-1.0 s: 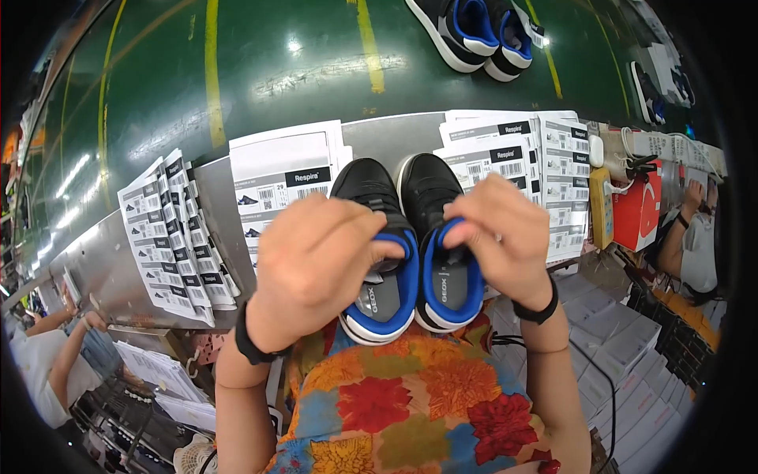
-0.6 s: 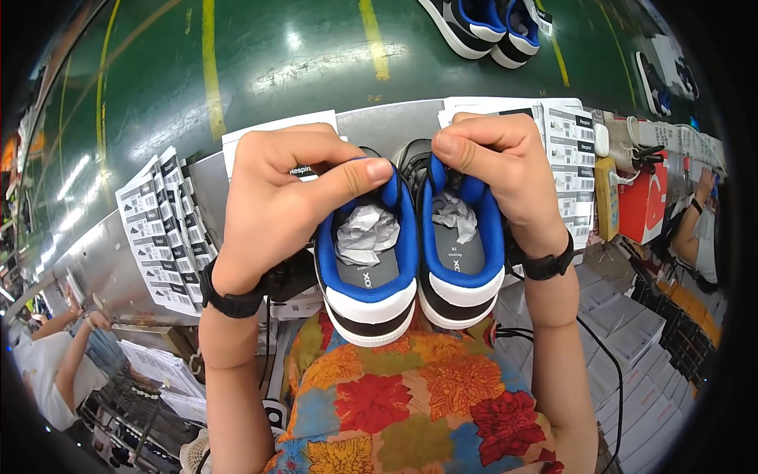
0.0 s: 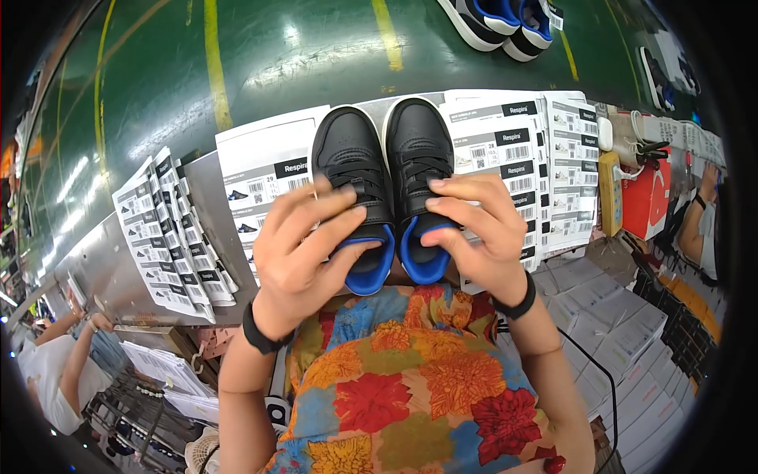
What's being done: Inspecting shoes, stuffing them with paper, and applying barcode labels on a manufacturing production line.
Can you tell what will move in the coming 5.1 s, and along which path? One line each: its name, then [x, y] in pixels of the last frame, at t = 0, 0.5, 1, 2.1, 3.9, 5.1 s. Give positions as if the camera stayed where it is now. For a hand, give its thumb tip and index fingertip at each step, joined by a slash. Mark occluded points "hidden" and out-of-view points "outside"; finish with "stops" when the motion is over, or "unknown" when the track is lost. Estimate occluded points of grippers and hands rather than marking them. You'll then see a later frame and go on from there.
black sneaker with blue lining (left foot): [354, 196] [357, 219] [301, 158] outside stops
black sneaker with blue lining (right foot): [422, 187] [437, 203] [473, 158] outside stops
bunch of partly used barcode label sheets: hidden hidden hidden hidden [371, 196] [403, 208]
Respira barcode label: hidden hidden hidden hidden [377, 279] [406, 277]
left hand: [358, 232]/[359, 198] [326, 237]/[323, 164] [327, 192]/[316, 97] [275, 183]/[234, 172] [315, 215]/[335, 165] [320, 178]/[384, 152]
right hand: [426, 229]/[437, 193] [475, 224]/[461, 163] [474, 237]/[496, 176] [361, 116]/[356, 88] [445, 278]/[472, 211] [459, 278]/[495, 240]

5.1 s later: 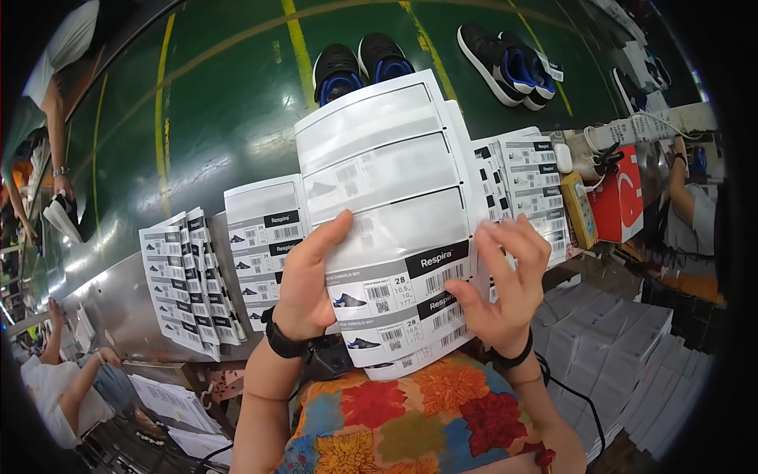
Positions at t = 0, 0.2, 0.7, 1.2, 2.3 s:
bunch of partly used barcode label sheets: [391, 225] [355, 228] [238, 188] [251, 280] [222, 272]
Respira barcode label: [400, 282] [383, 256] hidden hidden [433, 234]
left hand: [335, 214]/[377, 197] [317, 212]/[356, 190] [272, 218]/[311, 179] [263, 251]/[292, 186] [263, 188]/[385, 201]
right hand: [442, 282]/[461, 245] [432, 283]/[457, 240] [356, 301]/[342, 282] [348, 280]/[359, 276] [475, 232]/[481, 173]

